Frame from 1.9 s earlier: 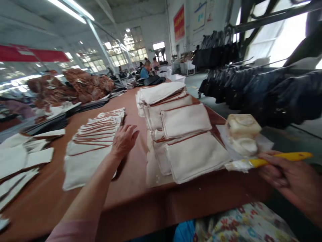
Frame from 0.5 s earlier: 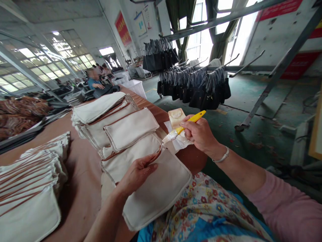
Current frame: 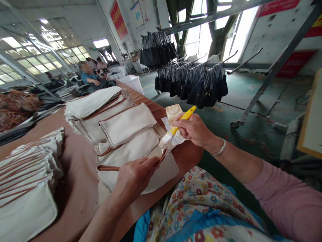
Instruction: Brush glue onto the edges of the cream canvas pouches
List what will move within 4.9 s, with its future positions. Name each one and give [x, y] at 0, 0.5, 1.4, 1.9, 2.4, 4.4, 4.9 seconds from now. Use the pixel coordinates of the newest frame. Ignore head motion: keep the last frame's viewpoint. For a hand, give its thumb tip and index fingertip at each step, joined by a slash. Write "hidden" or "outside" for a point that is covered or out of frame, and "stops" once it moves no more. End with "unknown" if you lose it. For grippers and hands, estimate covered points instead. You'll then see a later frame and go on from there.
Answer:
yellow-handled glue brush: [178, 127] [177, 141] [192, 130] [172, 135] [168, 126] [172, 146] [187, 138]
cream canvas pouch with brown trim: [143, 175] [145, 180] [142, 180] [140, 180] [149, 181] [28, 224] [28, 224]
right hand: [176, 124]/[179, 123] [175, 135]/[176, 134] [192, 126]/[194, 128] [171, 131]/[176, 132] [164, 126]/[164, 128] [169, 143]/[173, 143] [185, 133]/[187, 137]

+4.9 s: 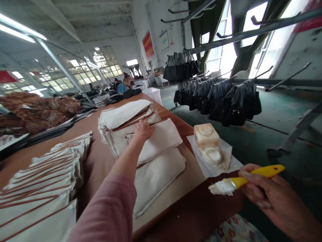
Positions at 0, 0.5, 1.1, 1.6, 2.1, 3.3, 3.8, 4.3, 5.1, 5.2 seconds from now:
yellow-handled glue brush: [246, 180] [271, 170] [280, 187] [281, 194] [242, 179] [249, 202] [260, 200] [310, 161] [233, 157] [237, 169]
cream canvas pouch with brown trim: [156, 140] [156, 137] [165, 203] [167, 211] [173, 227] [183, 240] outside outside [178, 230] [179, 230]
left hand: [153, 127]/[147, 124] [159, 119]/[153, 121] [160, 181]/[160, 173] [170, 186]/[170, 188] [184, 190]/[184, 189] [201, 217]/[200, 214] [203, 222]/[203, 221] outside/[203, 226] [182, 185]/[179, 185] [184, 183]/[182, 183]
right hand: [243, 171]/[244, 177] [270, 165]/[270, 170] [278, 179]/[279, 183] [275, 186]/[278, 189] [243, 173]/[246, 175] [239, 203]/[246, 213] [245, 206]/[248, 214] [297, 157]/[293, 162] [232, 162]/[227, 161] [235, 169]/[229, 168]

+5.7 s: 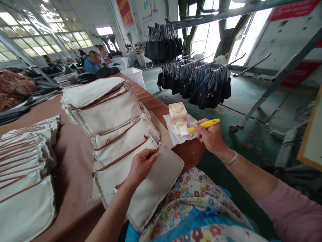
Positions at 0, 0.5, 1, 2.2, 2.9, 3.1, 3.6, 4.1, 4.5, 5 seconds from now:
yellow-handled glue brush: [199, 126] [190, 133] [191, 138] [177, 149] [190, 144] [195, 143] [194, 143] [176, 136] [168, 133] [170, 135]
cream canvas pouch with brown trim: [152, 184] [162, 191] [163, 188] outside outside stops
cream canvas pouch with brown trim: [118, 172] [118, 172] [118, 172] [118, 172] [135, 171] [136, 166] [132, 176] [134, 181] [137, 185] [142, 189]
left hand: [158, 155]/[159, 153] [165, 160]/[167, 159] [170, 172]/[171, 168] outside [145, 146]/[143, 147] [141, 147]/[139, 148] [140, 147]/[136, 148] [146, 149]/[145, 151] [151, 156]/[152, 155] [155, 165]/[154, 166]
right hand: [195, 126]/[195, 128] [184, 130]/[184, 134] [189, 135]/[190, 135] [174, 147]/[179, 146] [189, 138]/[191, 140] [195, 137]/[196, 139] [194, 138]/[196, 141] [175, 131]/[179, 133] [164, 131]/[166, 135] [166, 132]/[169, 134]

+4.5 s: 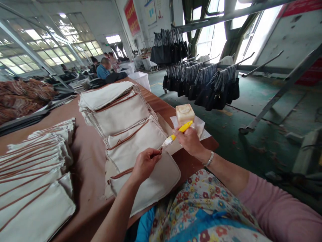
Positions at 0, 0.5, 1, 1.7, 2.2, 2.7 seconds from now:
yellow-handled glue brush: [178, 133] [180, 135] [180, 144] [252, 106] [201, 133] [182, 146]
cream canvas pouch with brown trim: [150, 182] [155, 185] [157, 187] [147, 176] [137, 192] [139, 196]
left hand: [161, 155]/[161, 154] [165, 164]/[164, 164] [164, 165]/[163, 167] [104, 150]/[109, 146] [139, 161]/[140, 160] [153, 161]/[152, 167]
right hand: [174, 131]/[175, 134] [176, 132]/[179, 134] [177, 138]/[181, 137] [263, 97]/[268, 104] [203, 127]/[208, 132] [182, 140]/[188, 142]

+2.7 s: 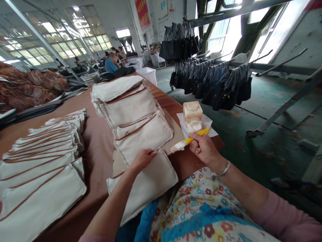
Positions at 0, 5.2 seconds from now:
left hand: [158, 153]/[157, 159] [149, 121]/[147, 121]

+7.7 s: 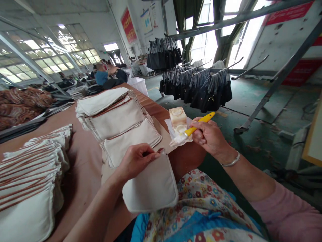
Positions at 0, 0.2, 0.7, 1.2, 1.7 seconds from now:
yellow-handled glue brush: [192, 130] [205, 115] [190, 122] [189, 133] [177, 121]
cream canvas pouch with brown trim: [150, 183] [151, 151] [149, 160] [148, 165] [150, 163]
left hand: [159, 153]/[153, 158] [136, 120]/[139, 136] unknown
right hand: [192, 124]/[195, 126] [201, 112]/[202, 115] [184, 124]/[183, 126] [188, 134]/[187, 133] [177, 115]/[179, 120]

